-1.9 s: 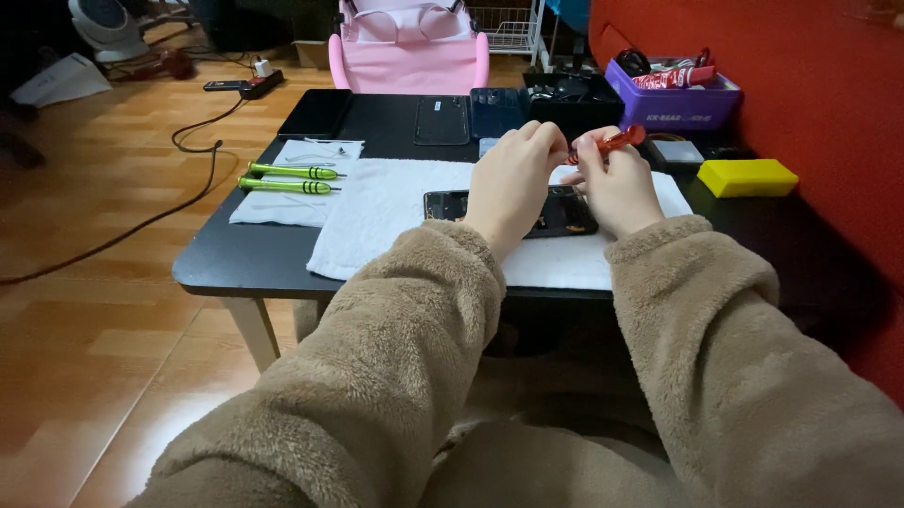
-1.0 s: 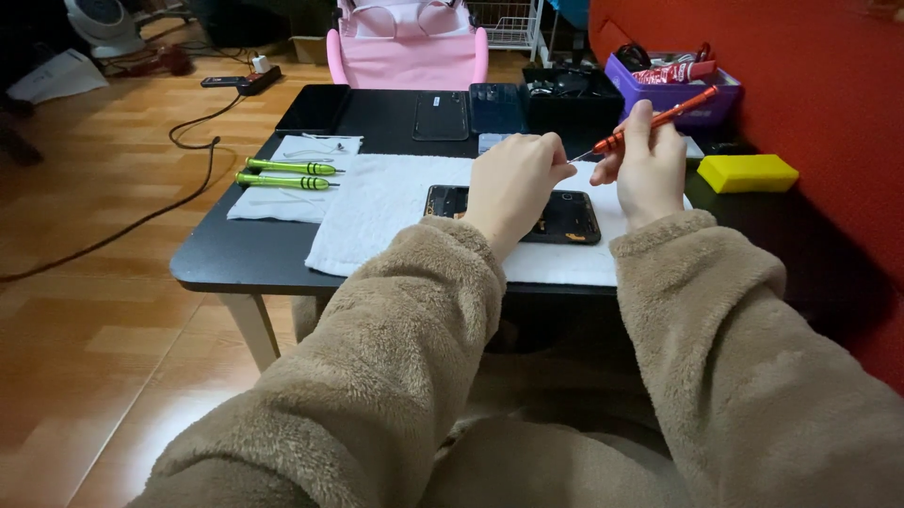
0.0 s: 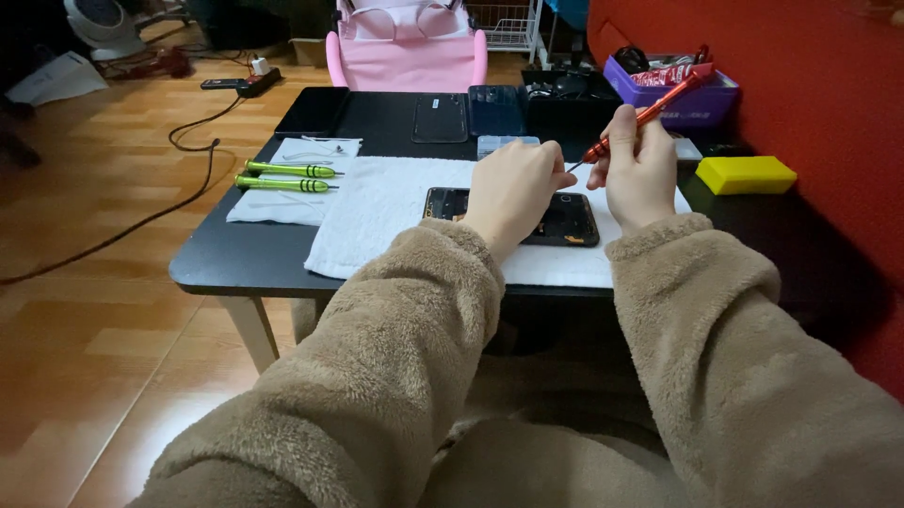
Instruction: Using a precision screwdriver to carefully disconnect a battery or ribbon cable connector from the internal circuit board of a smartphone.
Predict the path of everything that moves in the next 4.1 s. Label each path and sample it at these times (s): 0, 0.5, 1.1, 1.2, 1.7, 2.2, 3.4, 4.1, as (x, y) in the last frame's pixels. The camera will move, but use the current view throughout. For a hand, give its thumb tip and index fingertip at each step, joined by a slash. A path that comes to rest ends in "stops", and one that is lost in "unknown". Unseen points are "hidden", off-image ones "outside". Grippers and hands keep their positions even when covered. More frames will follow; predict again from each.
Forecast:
red precision screwdriver: (633, 124) (626, 124) (610, 115) (608, 116) (592, 117) (593, 118) (568, 127) (542, 126)
left hand: (567, 177)/(555, 177) (562, 181)/(554, 179) (562, 182)/(560, 179) (562, 184)/(559, 180) (563, 188)/(558, 186) (568, 131)/(567, 188) (541, 114)/(534, 190) (547, 173)/(542, 166)
right hand: (629, 102)/(602, 140) (614, 110)/(595, 140) (598, 118)/(583, 129) (598, 121)/(580, 129) (587, 130)/(572, 129) (587, 131)/(574, 131) (557, 137)/(548, 138) (518, 141)/(539, 146)

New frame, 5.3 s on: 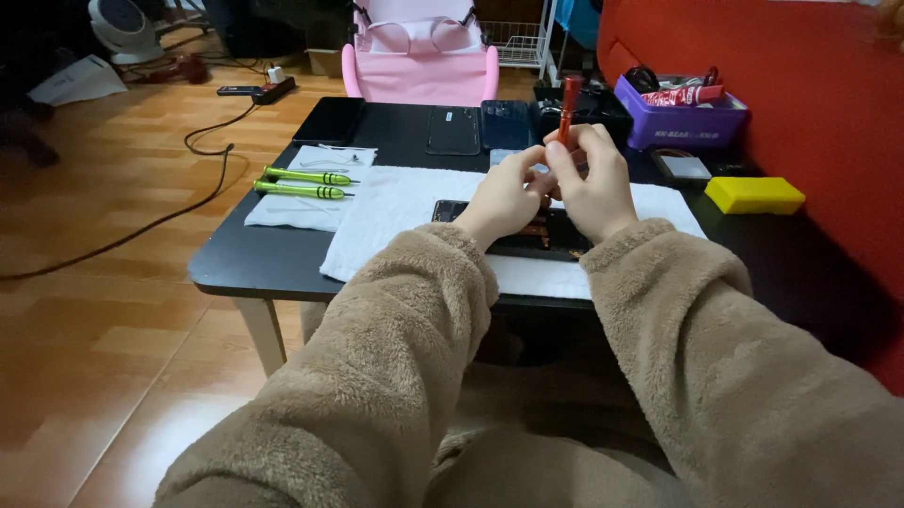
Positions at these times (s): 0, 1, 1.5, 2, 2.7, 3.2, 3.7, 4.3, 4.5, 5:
right hand: (553, 142)/(552, 145) (562, 138)/(549, 143) (549, 142)/(564, 152) (550, 142)/(566, 152) (557, 139)/(568, 145) (560, 141)/(551, 142) (549, 145)/(568, 150) (553, 142)/(562, 149) (554, 144)/(572, 151) (568, 136)/(557, 140)

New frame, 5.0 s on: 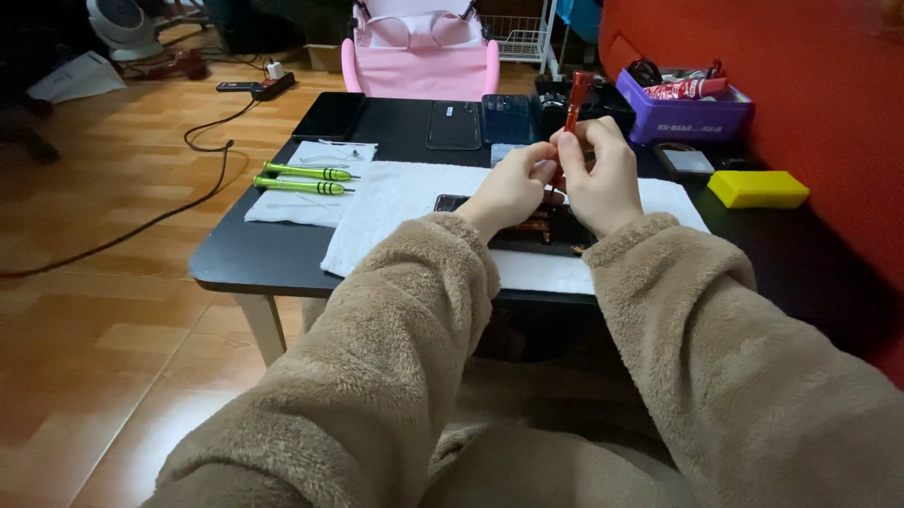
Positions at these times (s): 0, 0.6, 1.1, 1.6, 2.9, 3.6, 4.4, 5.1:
left hand: (560, 162)/(578, 158) (566, 166)/(574, 164) (566, 175)/(559, 161) (565, 165)/(573, 165) (566, 168)/(574, 169) (566, 167)/(569, 166) (560, 171)/(562, 166) (566, 181)/(562, 161)
right hand: (568, 131)/(558, 136) (559, 132)/(560, 136) (550, 136)/(566, 148) (569, 131)/(554, 133) (553, 133)/(563, 148) (568, 129)/(553, 130) (551, 138)/(563, 149) (548, 133)/(572, 160)

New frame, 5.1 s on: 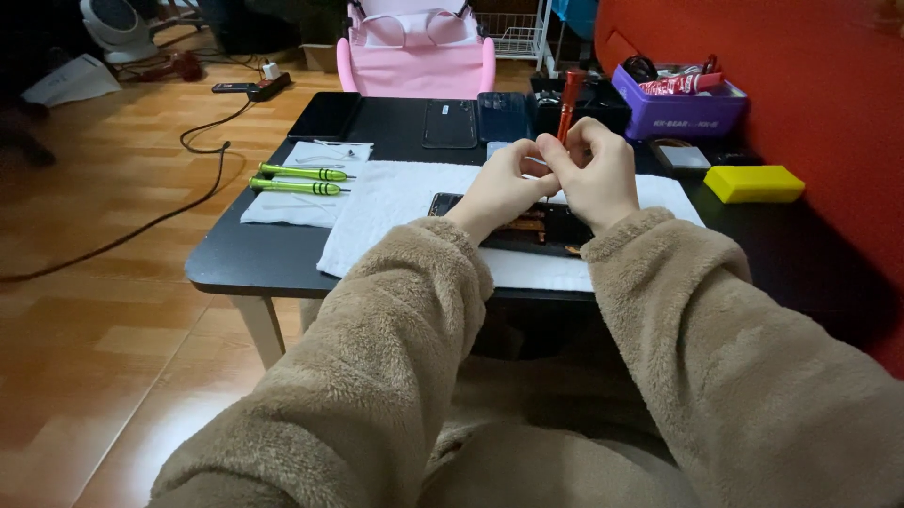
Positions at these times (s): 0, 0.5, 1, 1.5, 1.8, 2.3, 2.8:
red precision screwdriver: (561, 134) (565, 131) (559, 133) (566, 131) (563, 133) (635, 139) (647, 153)
left hand: (561, 180)/(557, 160) (559, 167)/(567, 173) (563, 177)/(563, 163) (559, 170)/(565, 167) (545, 168)/(565, 171) (551, 197)/(560, 186) (524, 183)/(536, 187)
right hand: (543, 132)/(567, 158) (568, 132)/(552, 134) (545, 140)/(562, 153) (564, 133)/(551, 140) (552, 134)/(561, 150) (621, 114)/(619, 136) (640, 130)/(634, 151)

